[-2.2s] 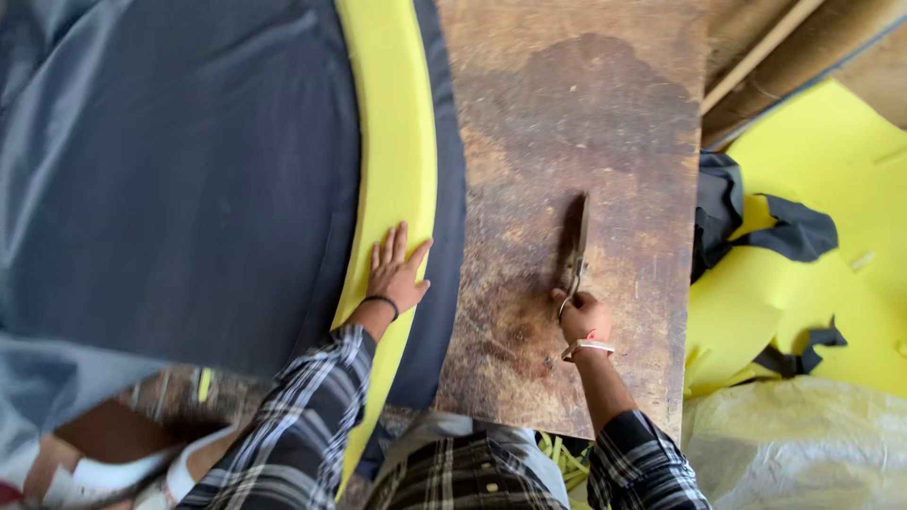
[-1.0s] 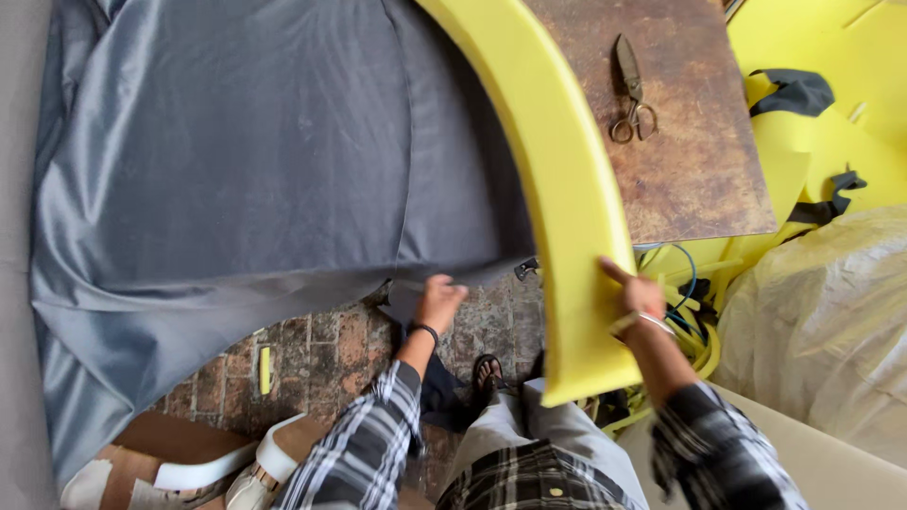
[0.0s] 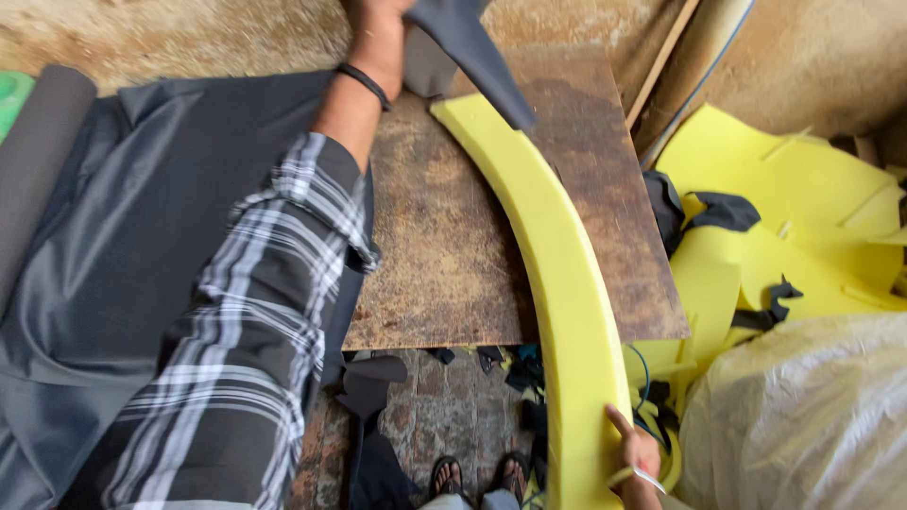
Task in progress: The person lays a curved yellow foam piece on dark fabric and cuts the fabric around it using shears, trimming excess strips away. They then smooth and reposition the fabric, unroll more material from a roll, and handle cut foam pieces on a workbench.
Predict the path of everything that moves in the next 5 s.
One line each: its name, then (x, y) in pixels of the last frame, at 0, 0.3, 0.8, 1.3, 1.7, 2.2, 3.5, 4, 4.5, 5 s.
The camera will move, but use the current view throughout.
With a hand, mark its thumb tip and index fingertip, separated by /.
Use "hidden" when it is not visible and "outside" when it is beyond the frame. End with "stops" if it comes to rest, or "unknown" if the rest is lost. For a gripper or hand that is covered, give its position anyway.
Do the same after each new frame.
curved yellow foam piece: (567, 276) (554, 253) (382, 185) stops
curved dark gray fabric strip: (468, 50) (484, 76) (481, 220) (481, 190) (541, 146) (543, 283) (499, 307) (504, 309) (499, 309) (503, 289)
left hand: outside (450, 42)/(454, 38) (492, 247)/(501, 248) (393, 141)/(427, 151) (381, 10)/outside (485, 261)/(493, 258) (464, 289)/(464, 286) (461, 287)/(463, 285) (454, 296)/(452, 296) (442, 290)/(446, 285)
right hand: (612, 412)/(615, 434) (634, 419)/(644, 433) (533, 341)/(528, 338) (518, 178)/(519, 173) (579, 137)/(575, 126) outside/(674, 509) outside outside outside (535, 418)/(547, 409)

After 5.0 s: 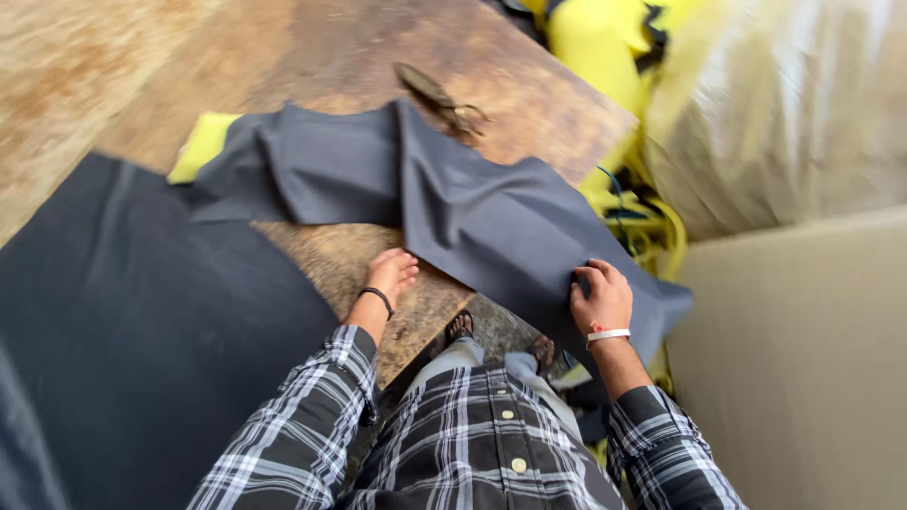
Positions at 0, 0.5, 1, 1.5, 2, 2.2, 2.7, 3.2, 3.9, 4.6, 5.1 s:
curved dark gray fabric strip: (453, 205) (438, 181) (428, 175) (397, 166) (393, 176) (399, 178) (424, 203) (447, 197) (380, 182) (162, 343) outside
left hand: (407, 255)/(405, 247) (300, 187)/(288, 184) (266, 159)/(245, 155) (200, 122)/(189, 118) (197, 154)/(188, 157) (259, 150)/(241, 133) (463, 293)/(464, 260) (482, 298)/(475, 283) (458, 378)/(450, 367) (374, 434)/(361, 403) outside
right hand: (577, 284)/(580, 270) (484, 239)/(478, 209) (493, 235)/(486, 208) (488, 243)/(490, 202) (484, 253)/(491, 204) (473, 251)/(482, 205) (589, 299)/(603, 277) (634, 295)/(681, 275) (537, 232)/(568, 237) (356, 303)/(390, 301) (74, 507)/(130, 482)

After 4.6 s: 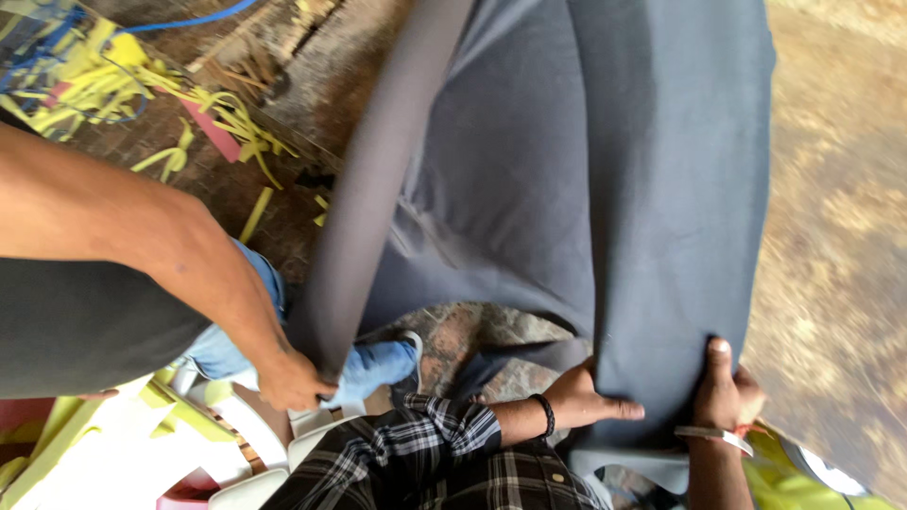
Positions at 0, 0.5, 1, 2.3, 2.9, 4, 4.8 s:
curved dark gray fabric strip: (677, 184) (391, 16) (273, 36) (274, 23) stops
large dark gray fabric sheet: (503, 184) (503, 184) (503, 184) (602, 108) (537, 125) (559, 108) (580, 159)
gray fabric roll: (380, 177) (380, 177) (380, 177) (413, 98) (392, 95) (348, 91) (395, 70)
left hand: (639, 411)/(626, 371) (474, 190)/(448, 196) (332, 129)/(318, 168) (429, 205)/(404, 154) (402, 249)/(393, 215) (344, 203)/(341, 190) (477, 242)/(474, 207)
right hand: (716, 341)/(708, 368) (494, 143)/(501, 171) (444, 190)/(457, 168) (468, 230)/(468, 174) (493, 230)/(485, 182) (514, 252)/(526, 185) (644, 274)/(721, 282)

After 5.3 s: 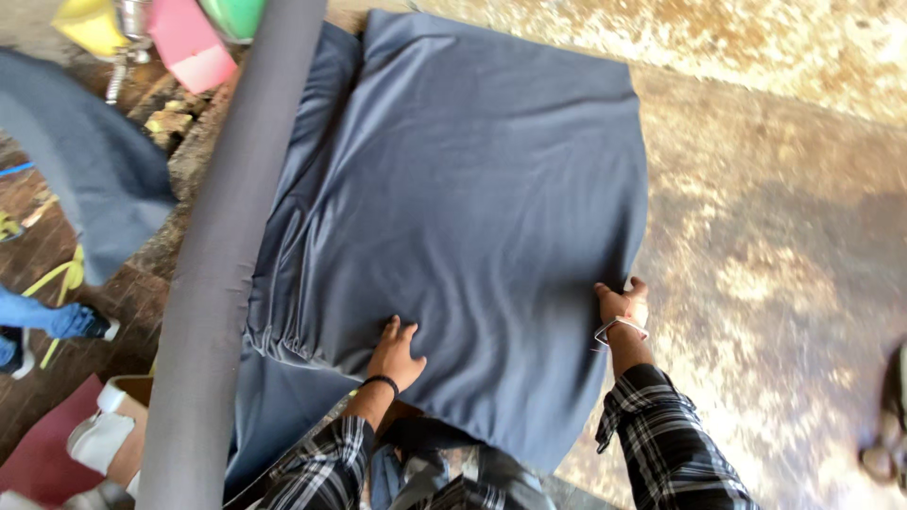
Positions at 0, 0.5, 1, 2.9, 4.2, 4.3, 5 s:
large dark gray fabric sheet: (468, 234) (474, 231) (477, 251) (595, 288) (482, 220) (480, 236) (509, 286)
gray fabric roll: (227, 234) (227, 234) (227, 234) (383, 239) (242, 198) (252, 197) (258, 137)
left hand: (424, 359)/(415, 324) (375, 348)/(356, 320) (334, 334)/(307, 305) (426, 332)/(426, 284) (263, 231)/(214, 202) (265, 243)/(216, 205) (480, 383)/(463, 338)
right hand: (596, 283)/(639, 277) (666, 272)/(668, 262) unknown

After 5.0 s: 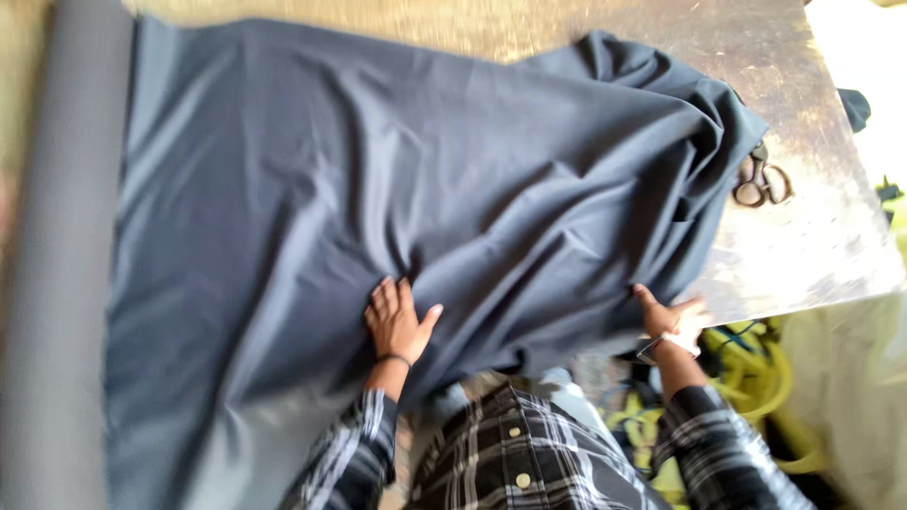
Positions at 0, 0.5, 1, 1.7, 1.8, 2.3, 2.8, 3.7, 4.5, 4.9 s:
large dark gray fabric sheet: (411, 213) (398, 233) (392, 250) (386, 219) (378, 213) (375, 191) (404, 167) (500, 115) (475, 97) (476, 157)
left hand: (433, 311)/(398, 283) (489, 319)/(454, 292) (529, 298)/(507, 284) (542, 238)/(540, 239) (523, 225)/(518, 220) (493, 136)/(487, 131) (518, 111)/(505, 88) (446, 7)/outside (521, 76)/(500, 45) (603, 230)/(592, 189)
right hand: (638, 289)/(704, 299) (650, 202)/(645, 197) (633, 204)/(615, 192) (698, 156)/(672, 161) (717, 137)/(696, 143) (691, 102)/(676, 116) (657, 71)/(652, 56) outside (662, 25)/outside (729, 217)/(764, 184)

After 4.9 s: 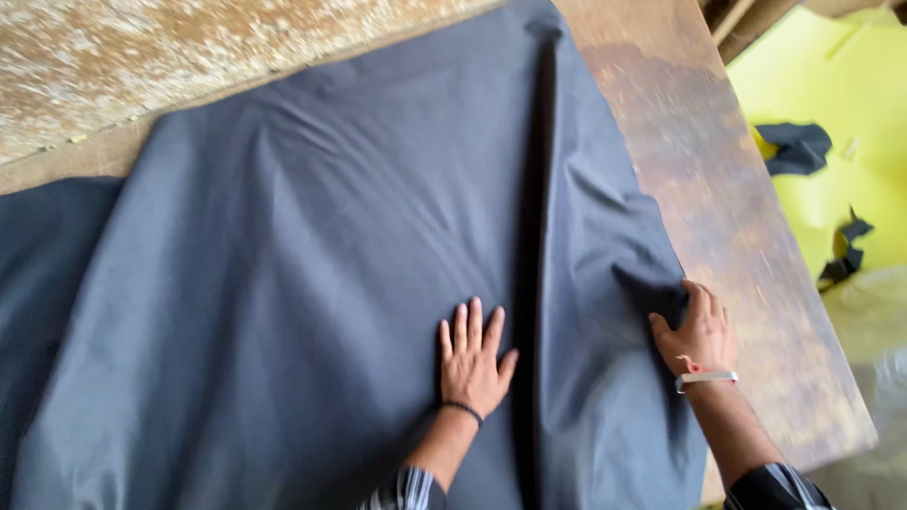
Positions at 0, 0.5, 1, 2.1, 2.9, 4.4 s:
large metal shears: (658, 290) (658, 290) (658, 290) (658, 290) (658, 290) (775, 291)
large dark gray fabric sheet: (361, 283) (368, 291) (349, 324) (368, 371) (359, 322) (381, 283)
left hand: (514, 352)/(497, 306) (499, 351)/(486, 301) (521, 411)/(484, 360) (533, 442)/(492, 393) (516, 426)/(476, 387) (498, 338)/(463, 292)
right hand: (654, 317)/(687, 280) (643, 310)/(674, 300) (690, 264)/(708, 261) (637, 415)/(635, 412) (701, 364)/(702, 360) (721, 292)/(729, 254)

